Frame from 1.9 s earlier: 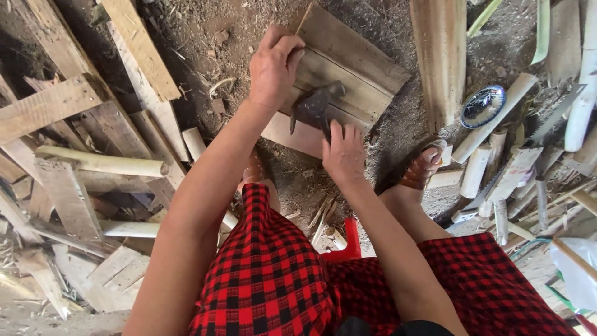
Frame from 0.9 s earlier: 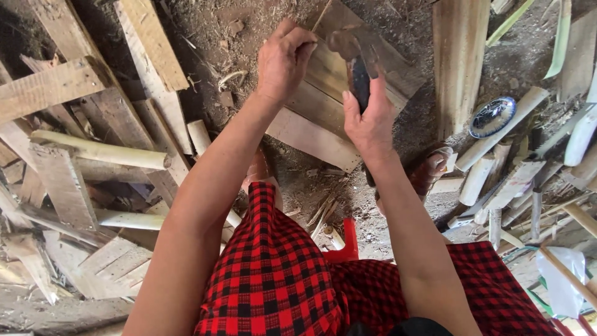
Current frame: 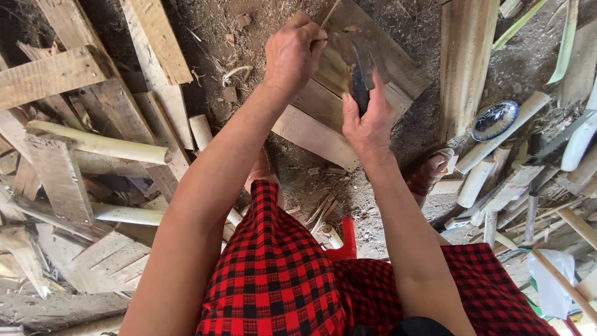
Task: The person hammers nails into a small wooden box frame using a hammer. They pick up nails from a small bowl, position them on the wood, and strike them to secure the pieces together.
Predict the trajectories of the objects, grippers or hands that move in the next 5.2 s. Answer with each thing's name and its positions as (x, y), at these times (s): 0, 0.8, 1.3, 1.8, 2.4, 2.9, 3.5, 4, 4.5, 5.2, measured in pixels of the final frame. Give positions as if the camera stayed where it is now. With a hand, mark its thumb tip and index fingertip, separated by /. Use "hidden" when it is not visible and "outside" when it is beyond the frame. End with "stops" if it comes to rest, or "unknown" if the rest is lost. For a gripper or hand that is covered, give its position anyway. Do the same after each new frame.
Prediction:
claw hammer with black handle: (358, 80) (383, 78) (380, 89) (377, 94) (374, 88) (356, 59) (355, 51) (367, 36) (362, 48) (375, 54)
left hand: (322, 35)/(323, 40) (308, 75)/(307, 18) (297, 88)/(326, 13) (308, 71)/(296, 55) (308, 66)/(302, 64) (306, 67)/(304, 57) (304, 62)/(300, 62) (301, 57)/(304, 63) (302, 56)/(304, 63) (297, 63)/(303, 63)
right hand: (345, 94)/(368, 70) (368, 93)/(391, 69) (363, 105)/(388, 83) (362, 107)/(384, 87) (359, 105)/(385, 83) (345, 74)/(364, 47) (343, 70)/(362, 33) (354, 56)/(377, 19) (353, 69)/(370, 34) (362, 73)/(365, 67)

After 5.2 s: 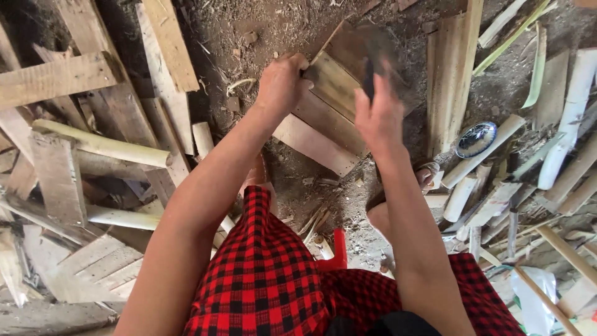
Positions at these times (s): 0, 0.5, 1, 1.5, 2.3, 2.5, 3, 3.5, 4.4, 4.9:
claw hammer with black handle: (371, 73) (381, 75) (374, 85) (367, 61) (361, 73) (350, 79) (358, 99) (372, 105) (360, 109) (375, 117)
left hand: (299, 78)/(304, 78) (301, 85)/(304, 75) (307, 85)/(304, 73) (306, 84)/(302, 78) (305, 79)/(304, 83) (308, 78)/(305, 79) (309, 82)/(306, 78) stops
right hand: (359, 90)/(362, 84) (362, 91)/(387, 65) (355, 97)/(362, 87) (356, 79)/(371, 50) (351, 93)/(361, 68) (342, 97)/(355, 70) (348, 115)/(365, 94) (360, 114)/(384, 96) (344, 122)/(368, 103) (357, 125)/(386, 112)

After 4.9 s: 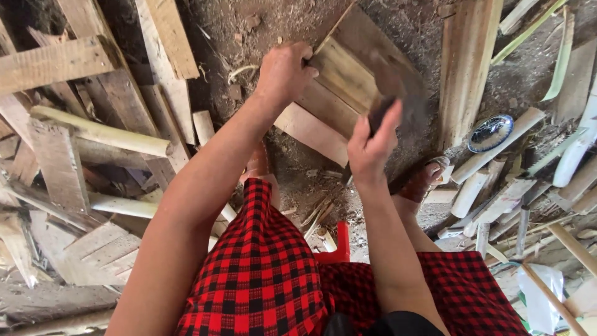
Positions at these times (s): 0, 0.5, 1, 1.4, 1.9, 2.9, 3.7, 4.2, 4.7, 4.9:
claw hammer with black handle: (382, 108) (378, 118) (345, 86) (348, 88) (355, 77) (355, 80) (452, 194) (413, 194) (430, 189) (432, 189)
small wooden slatted box: (346, 88) (346, 88) (349, 89) (348, 90) (346, 88) (344, 88) (356, 99) (349, 92) stops
left hand: (312, 72)/(308, 61) (313, 69)/(308, 66) (314, 70)/(312, 69) (314, 63)/(314, 70) (313, 66)/(310, 70) (313, 66)/(303, 70) (331, 82)/(338, 31) (315, 66)/(303, 58) (509, 127)/(500, 133) (480, 129)/(480, 124)
right hand: (363, 116)/(395, 102) (357, 124)/(388, 105) (330, 102)/(349, 83) (331, 103)/(350, 84) (342, 93)/(352, 73) (345, 98)/(356, 92) (449, 209)/(459, 185) (403, 200)/(413, 175) (422, 202)/(436, 178) (423, 202)/(439, 178)

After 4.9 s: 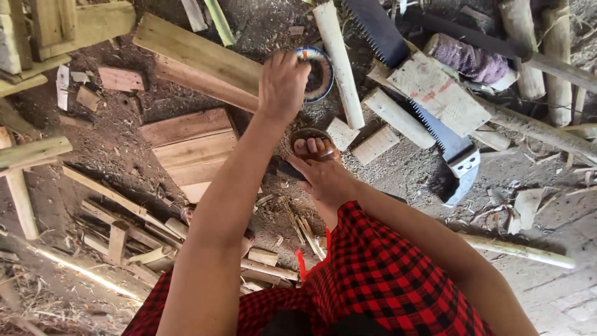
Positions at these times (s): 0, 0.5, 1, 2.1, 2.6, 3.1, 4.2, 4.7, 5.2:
claw hammer with black handle: (295, 170) (297, 169) (294, 169) (304, 156) (179, 174) (173, 178) (169, 183) (172, 180) (176, 172)
left hand: (307, 73)/(303, 69) (321, 71)/(317, 72) (307, 81)/(310, 80) (132, 208)/(137, 201) (169, 162)/(171, 163) (168, 164)/(170, 164) (183, 168)/(174, 161) (181, 171)/(171, 168) (185, 174)/(171, 163)
right hand: (298, 186)/(288, 158) (296, 185)/(285, 151) (296, 183)/(286, 155) (309, 178)/(302, 137) (185, 191)/(180, 172) (178, 192)/(172, 169) (179, 193)/(163, 180) (180, 192)/(169, 174) (182, 187)/(180, 177)

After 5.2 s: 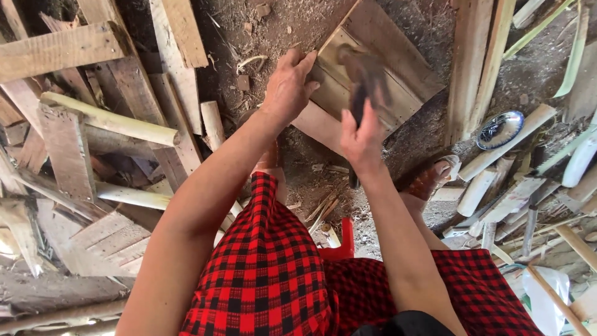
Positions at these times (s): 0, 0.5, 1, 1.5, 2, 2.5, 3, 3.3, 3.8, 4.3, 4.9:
claw hammer with black handle: (360, 93) (369, 106) (362, 115) (360, 114) (343, 92) (355, 95) (374, 127) (347, 134) (371, 138) (338, 94) (368, 123)
left hand: (312, 83)/(312, 56) (321, 71)/(311, 69) (317, 85)/(309, 53) (315, 85)/(311, 54) (307, 87)/(311, 52) (310, 88)/(308, 72) (311, 90)/(310, 67) (311, 91)/(310, 67) (310, 91)/(308, 69) stops
right hand: (343, 112)/(354, 100) (353, 123)/(379, 106) (345, 130)/(374, 106) (343, 131)/(347, 129) (329, 111)/(346, 87) (340, 111)/(355, 93) (356, 137)/(373, 123) (335, 146)/(360, 126) (354, 147)/(374, 133) (327, 111)/(342, 91) (352, 139)/(375, 127)

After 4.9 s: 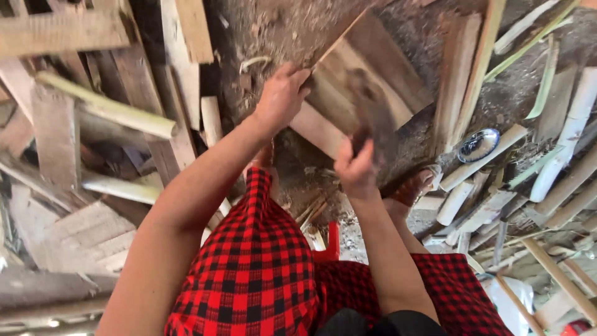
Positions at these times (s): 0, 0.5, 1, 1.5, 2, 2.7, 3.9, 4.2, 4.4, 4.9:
claw hammer with black handle: (364, 129) (338, 105) (478, 174) (488, 176) (472, 179) (407, 184) (395, 198) stops
small wooden slatted box: (354, 90) (356, 91) (355, 99) (373, 105) (361, 92) (367, 101) (357, 89) (356, 89) (355, 88) (363, 97)
left hand: (309, 91)/(308, 73) (311, 95)/(311, 67) (313, 89)/(312, 89) (347, 102)/(358, 71) (274, 64)/(285, 77) (297, 121)/(284, 93) (297, 110)/(291, 87) (294, 109)/(292, 89) (292, 104)/(292, 83) (306, 126)/(309, 97)
right hand: (348, 142)/(370, 132) (326, 118)/(341, 103) (467, 192)/(481, 158) (471, 187)/(490, 156) (457, 193)/(474, 165) (394, 193)/(407, 170) (394, 129)/(419, 122) (382, 126)/(413, 121) (381, 126)/(414, 121) (400, 130)/(416, 121)

